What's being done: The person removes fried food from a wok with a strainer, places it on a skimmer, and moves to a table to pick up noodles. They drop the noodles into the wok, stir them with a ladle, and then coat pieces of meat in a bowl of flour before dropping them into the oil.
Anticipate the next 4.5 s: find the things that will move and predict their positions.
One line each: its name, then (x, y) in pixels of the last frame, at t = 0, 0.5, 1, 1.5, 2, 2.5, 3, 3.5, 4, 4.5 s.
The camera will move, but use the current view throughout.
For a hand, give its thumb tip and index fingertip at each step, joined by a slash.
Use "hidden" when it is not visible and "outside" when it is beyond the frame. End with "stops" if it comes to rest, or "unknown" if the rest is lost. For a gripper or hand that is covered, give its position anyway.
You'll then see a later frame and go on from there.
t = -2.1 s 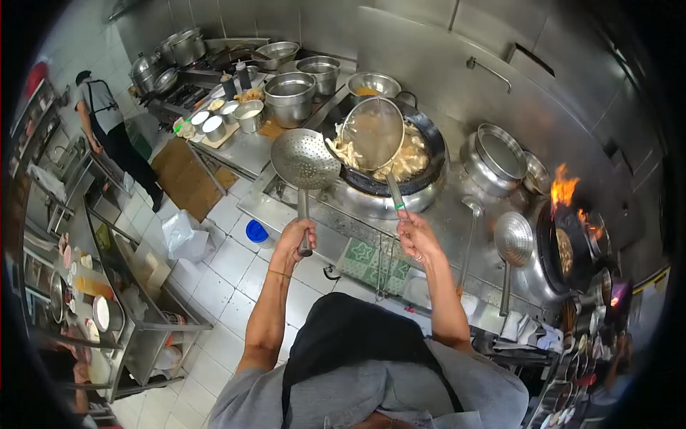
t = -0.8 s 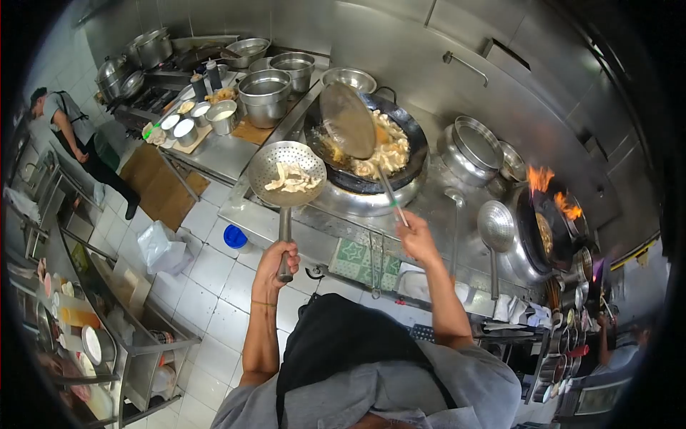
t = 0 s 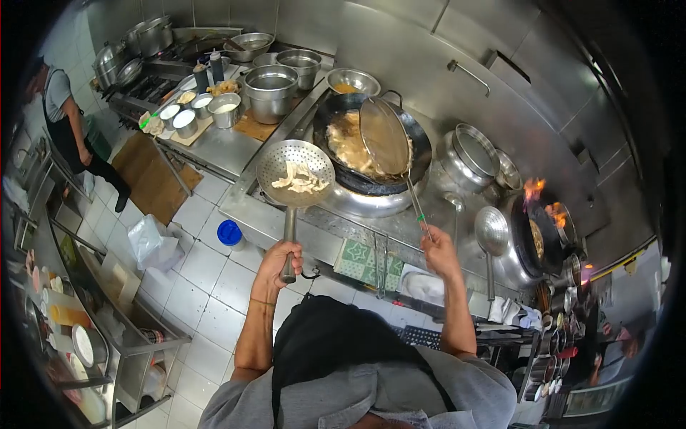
wire mesh strainer with green-banded handle: (386, 138) (364, 114) (362, 128) (343, 101) (393, 145) (389, 143) (364, 139) (333, 110) (422, 120) (414, 119)
left hand: (297, 246)/(297, 246) (290, 244)/(289, 245) (295, 236)/(294, 238) (297, 229)/(294, 232) (302, 244)/(302, 243) (304, 249)/(304, 249) (300, 232)/(299, 234) (289, 232)/(288, 233) (290, 237)/(290, 238) (292, 245)/(291, 248)
right hand: (422, 238)/(420, 224) (398, 197)/(395, 185) (398, 207)/(392, 197) (409, 208)/(401, 195) (444, 241)/(439, 229) (431, 225)/(424, 215) (406, 211)/(398, 204) (389, 220)/(383, 207) (446, 191)/(443, 186) (440, 189)/(435, 181)

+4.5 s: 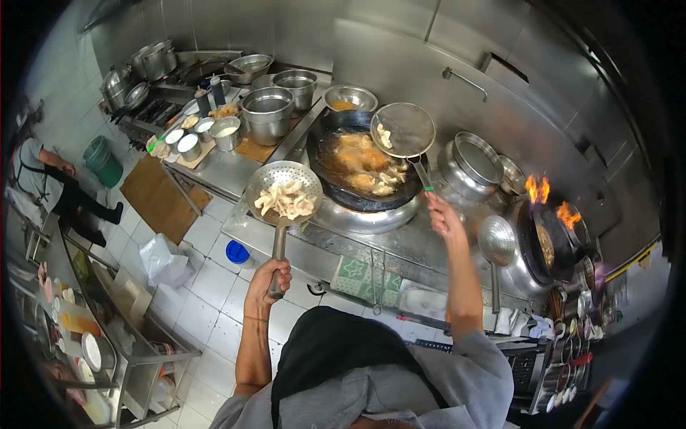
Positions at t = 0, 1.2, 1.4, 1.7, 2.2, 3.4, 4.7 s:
wire mesh strainer with green-banded handle: (403, 132) (401, 171) (392, 177) (380, 172) (307, 150) (378, 113) (356, 142)
left hand: (283, 263)/(282, 265) (283, 263)/(283, 264) (286, 262)/(287, 263) (287, 261)/(287, 263) (282, 253)/(281, 255) (280, 248)/(278, 250) (263, 269)/(270, 267)
right hand: (433, 202)/(429, 194) (396, 238)/(398, 228) (419, 235)/(417, 225) (433, 258)/(424, 244) (392, 256)/(384, 241) (414, 215)/(411, 204) (402, 227)/(408, 211)

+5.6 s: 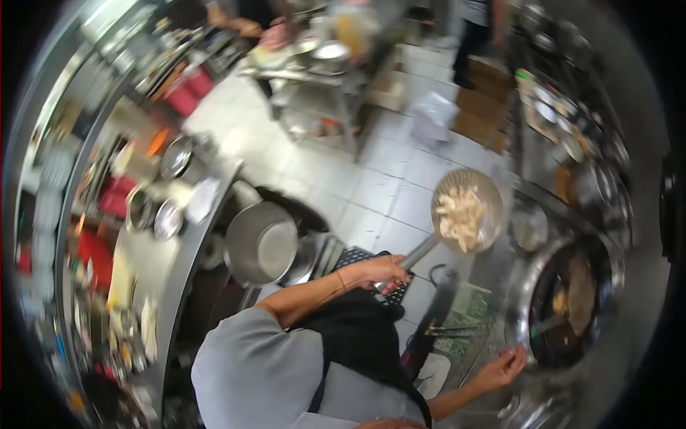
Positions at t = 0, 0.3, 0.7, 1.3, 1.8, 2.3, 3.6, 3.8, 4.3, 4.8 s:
wire mesh strainer with green-banded handle: (579, 298) (578, 294) (577, 296) (575, 300) (575, 300) (575, 300) (575, 300) (583, 297) (577, 316) (572, 304)
perforated steel skimmer: (466, 212) (397, 258) (317, 236) (106, 232) (102, 228) (101, 223) (530, 224) (542, 213) (539, 211) (549, 228)
batch of pale fried meat strips: (461, 216) (391, 264) (303, 244) (123, 216) (140, 214) (140, 214) hidden hidden hidden hidden
left hand: (409, 281)/(409, 272) (361, 313)/(359, 311) (283, 311)/(290, 303) (143, 243)/(146, 246) (140, 243)/(138, 247) (142, 238)/(144, 239) (435, 272)/(442, 265) (455, 244)/(463, 240) (464, 222)/(471, 224) (473, 245)/(479, 243)
right hand: (513, 351)/(519, 343) (504, 341)/(511, 332) (399, 312)/(404, 302) (337, 308)/(340, 299) (352, 326)/(355, 317) (366, 332)/(369, 324) (512, 341)/(534, 347) (530, 356)/(542, 357) (503, 401)/(509, 397) (502, 394)/(511, 387)

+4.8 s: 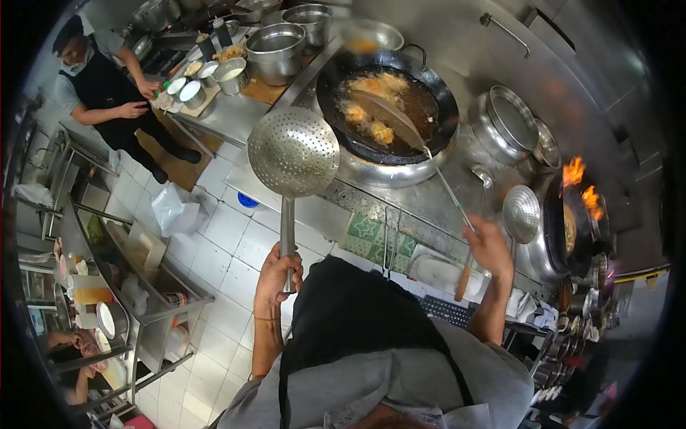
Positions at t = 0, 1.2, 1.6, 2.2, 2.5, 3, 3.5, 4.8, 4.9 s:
wire mesh strainer with green-banded handle: (389, 120) (398, 52) (428, 82) (426, 82) (411, 54) (388, 54) (424, 62) (430, 83) (448, 89)
perforated steel skimmer: (294, 154) (294, 137) (278, 127) (280, 126) (284, 111) (269, 135) (285, 153) stops
golden fried chicken piece: hidden hidden hidden (402, 74) (377, 50) (310, 137) (361, 196) stops
golden fried chicken piece: (357, 114) (286, 136) (269, 125) (273, 124) (276, 107) (261, 137) (278, 155) stops
golden fried chicken piece: (382, 133) (304, 150) (288, 140) (291, 141) (295, 126) (282, 149) (296, 164) stops
left hand: (296, 260)/(295, 248) (294, 218)/(295, 216) (282, 224)/(283, 218) (283, 224)/(285, 218) (288, 211)/(285, 207) (278, 220)/(277, 218) (288, 224)/(289, 222) (242, 252)/(239, 250) (238, 261)/(236, 259)
right hand: (469, 227)/(464, 214) (436, 169)/(433, 160) (456, 161)/(452, 158) (450, 155)/(445, 152) (458, 158)/(450, 148) (435, 173)/(433, 162) (445, 155)/(443, 148) (462, 194)/(460, 177) (467, 201)/(468, 185)

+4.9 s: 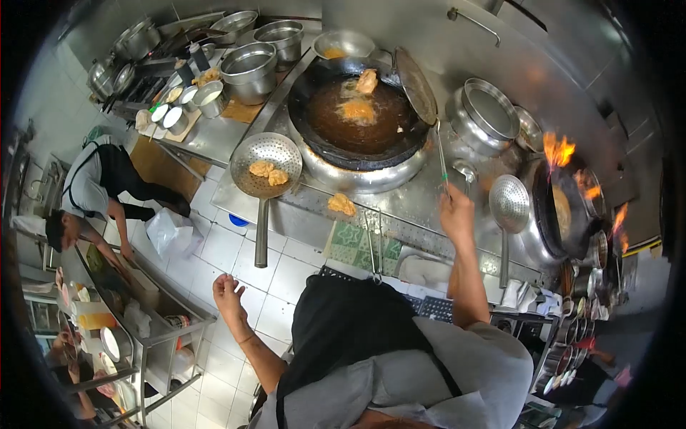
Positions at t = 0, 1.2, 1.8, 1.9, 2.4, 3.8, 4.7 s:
wire mesh strainer with green-banded handle: (416, 88) (377, 107) stops
perforated steel skimmer: (266, 167) (266, 167) (266, 167) (266, 167) (266, 167) (262, 178) (264, 317)
metal tongs: (374, 246) (374, 246) (373, 239) (378, 233) (352, 210) (370, 245) (369, 252)
golden fried chicken piece: (342, 204) (342, 204) (342, 204) (342, 204) (335, 198) (254, 175) (260, 299)
golden fried chicken piece: (260, 168) (260, 168) (260, 168) (260, 168) (260, 168) (249, 191) (257, 328)
golden fried chicken piece: (278, 177) (278, 177) (278, 177) (278, 177) (278, 177) (273, 194) (277, 321)
left hand: (228, 278)/(226, 276) (259, 226)/(260, 223) (235, 239)/(236, 234) (234, 242)/(234, 237) (230, 250)/(229, 246) (297, 270)/(295, 267) (324, 379)/(320, 373)
right hand: (445, 196)/(444, 180) (416, 198)/(418, 190) (376, 264)/(387, 254) (386, 258)/(395, 247) (367, 236)/(369, 220) (365, 258)/(377, 234) (352, 250)/(354, 223)

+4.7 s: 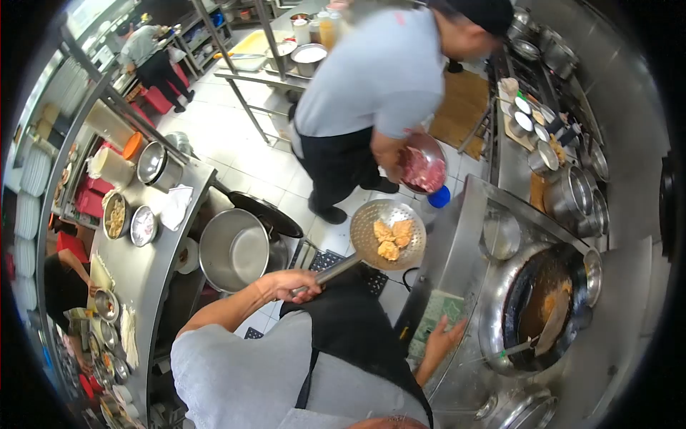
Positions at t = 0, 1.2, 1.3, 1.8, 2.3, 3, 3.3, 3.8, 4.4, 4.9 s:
perforated steel skimmer: (387, 236) (245, 37) (243, 34) (237, 26) (203, 99) (326, 261) (473, 238) (512, 240) stops
golden fried chicken piece: (402, 232) (250, 43) (253, 41) (262, 43) (262, 43) hidden hidden hidden hidden hidden
golden fried chicken piece: (383, 231) (240, 38) (245, 38) (249, 42) hidden hidden hidden hidden hidden hidden
golden fried chicken piece: (388, 251) (248, 44) (252, 43) (255, 47) hidden hidden hidden hidden hidden hidden
left hand: (318, 291)/(322, 287) (254, 57)/(253, 58) (255, 57)/(255, 58) (240, 74)/(232, 71) (228, 155)/(221, 155) (282, 286)/(274, 291) (412, 277)/(407, 278) (456, 237)/(458, 242) (374, 299)/(367, 304) (343, 318)/(350, 310)
right hand: (446, 318)/(468, 318) (408, 261)/(428, 254) (406, 259)/(424, 254) (383, 268)/(399, 260) (380, 294)/(392, 284) (364, 339)/(376, 328) (368, 352)/(381, 343) (362, 342)/(376, 341) (333, 365)/(343, 368) (282, 414)/(289, 417)

